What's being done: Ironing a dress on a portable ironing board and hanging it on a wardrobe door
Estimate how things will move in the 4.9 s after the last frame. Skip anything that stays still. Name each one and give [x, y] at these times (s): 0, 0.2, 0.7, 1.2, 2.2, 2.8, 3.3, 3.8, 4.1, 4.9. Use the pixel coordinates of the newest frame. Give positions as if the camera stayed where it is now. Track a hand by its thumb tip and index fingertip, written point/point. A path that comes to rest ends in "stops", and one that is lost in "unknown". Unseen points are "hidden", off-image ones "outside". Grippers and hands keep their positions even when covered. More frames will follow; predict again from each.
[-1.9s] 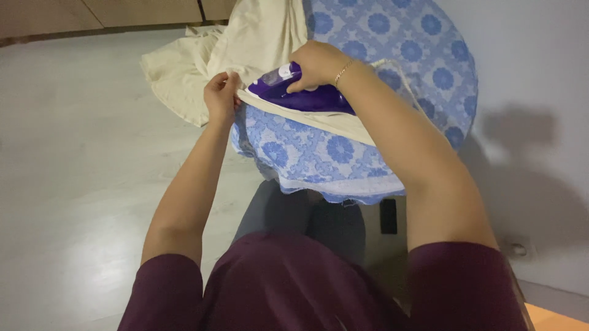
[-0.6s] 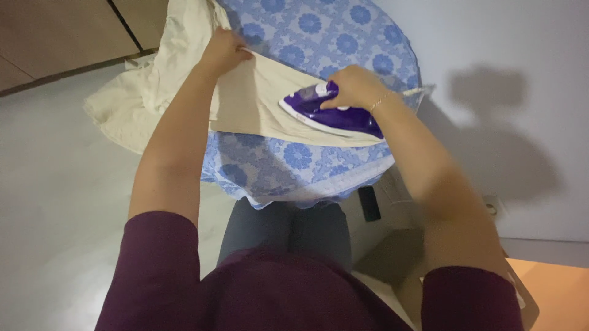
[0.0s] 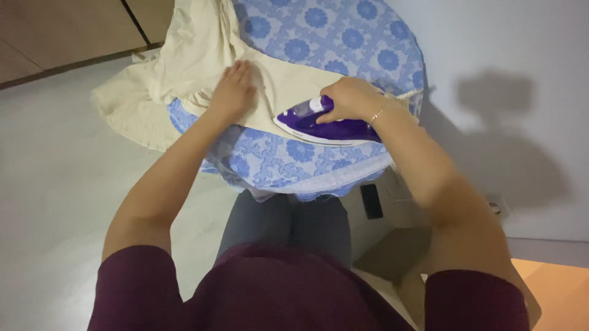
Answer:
purple and white steam iron: [328, 123] [326, 104] [325, 119] [318, 82] [362, 116] [371, 107] [361, 99] [307, 86] [287, 77] [372, 103]
cream long-sleeved dress: [202, 74] [198, 72] [198, 70] [199, 72] [202, 66] [199, 62] [183, 59] [180, 60] [177, 63] [189, 65]
left hand: [253, 87]/[251, 64] [236, 91]/[230, 69] [235, 92]/[229, 70] [235, 93]/[229, 71] [229, 93]/[226, 70] [226, 94]/[222, 71] [238, 61]/[247, 55] [244, 49]/[241, 52] [227, 41]/[237, 38] [215, 74]/[218, 67]
right hand: [318, 122]/[329, 104] [316, 97]/[328, 83] [317, 115]/[331, 99] [306, 74]/[326, 60] [355, 112]/[366, 95] [363, 102]/[381, 87] [351, 92]/[372, 80] [297, 81]/[316, 66] [271, 71]/[289, 54] [362, 96]/[381, 81]

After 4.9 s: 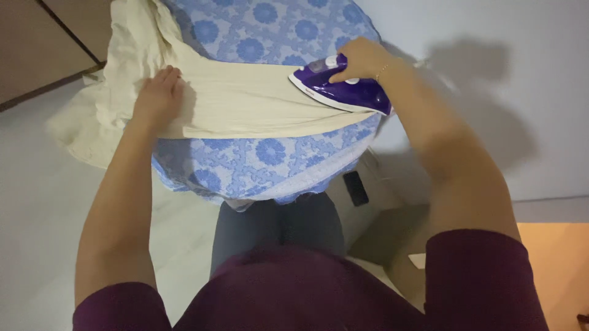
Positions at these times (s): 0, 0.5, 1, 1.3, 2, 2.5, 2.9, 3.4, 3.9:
purple and white steam iron: [341, 88] [274, 80] [271, 79] [337, 90] [264, 90] [257, 89] [345, 95] [301, 97] [218, 102]
cream long-sleeved dress: [147, 78] [155, 76] [159, 76] [152, 71] [152, 75] [153, 75] [157, 77] [159, 84] [148, 92]
left hand: [177, 84]/[179, 75] [161, 84]/[169, 73] [161, 84]/[167, 74] [154, 85]/[163, 71] [162, 83]/[169, 70] [159, 83]/[165, 69] [147, 84]/[152, 75] [142, 105]/[140, 121] [123, 112]/[122, 121]
right hand: [329, 83]/[346, 65] [263, 78]/[276, 59] [262, 78]/[273, 56] [328, 86]/[342, 68] [251, 90]/[259, 69] [247, 91]/[254, 68] [333, 92]/[340, 66] [287, 96]/[297, 74] [205, 104]/[214, 78]

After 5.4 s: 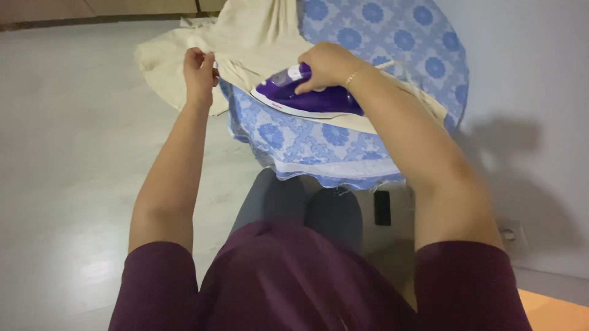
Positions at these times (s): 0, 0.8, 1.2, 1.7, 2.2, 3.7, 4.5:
purple and white steam iron: [306, 96] [280, 83] [280, 77] [335, 101] [406, 105] hidden [461, 46]
cream long-sleeved dress: [244, 48] [234, 42] [232, 42] [242, 46] [248, 48] [260, 33] [260, 33]
left hand: [210, 54]/[204, 55] [211, 59]/[207, 60] [210, 60]/[204, 59] [206, 56]/[202, 62] [204, 64]/[201, 65] [280, 58]/[284, 41] [283, 62]/[287, 45]
right hand: [298, 94]/[314, 74] [268, 79]/[283, 57] [267, 74]/[284, 51] [324, 98]/[338, 80] [393, 92]/[416, 86] unknown

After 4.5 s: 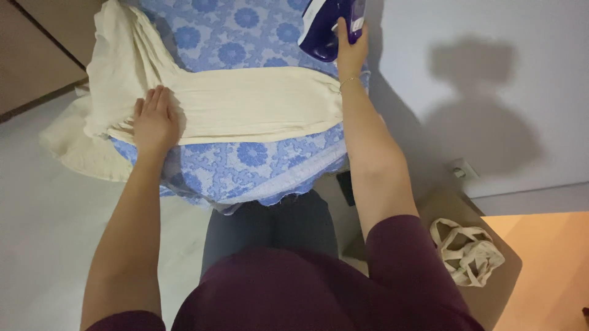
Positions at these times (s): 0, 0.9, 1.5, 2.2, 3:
cream long-sleeved dress: [143, 85] [143, 85] [132, 83] [111, 91] [149, 88]
left hand: [170, 106]/[167, 89] [91, 134]/[89, 118] [107, 126]/[102, 118] [102, 118]/[98, 121] [163, 114]/[168, 102]
right hand: [341, 20]/[351, 20] [214, 69]/[212, 49] [115, 136]/[116, 111] [155, 52]/[148, 43] [196, 96]/[199, 93]

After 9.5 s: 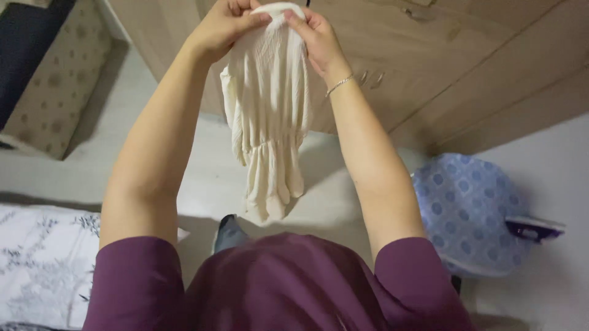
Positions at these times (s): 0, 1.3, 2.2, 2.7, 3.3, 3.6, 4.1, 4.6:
cream long-sleeved dress: [269, 115] [207, 54] outside outside outside outside outside outside
left hand: [268, 17]/[265, 20] outside outside outside unknown
right hand: [287, 14]/[280, 14] outside outside outside unknown

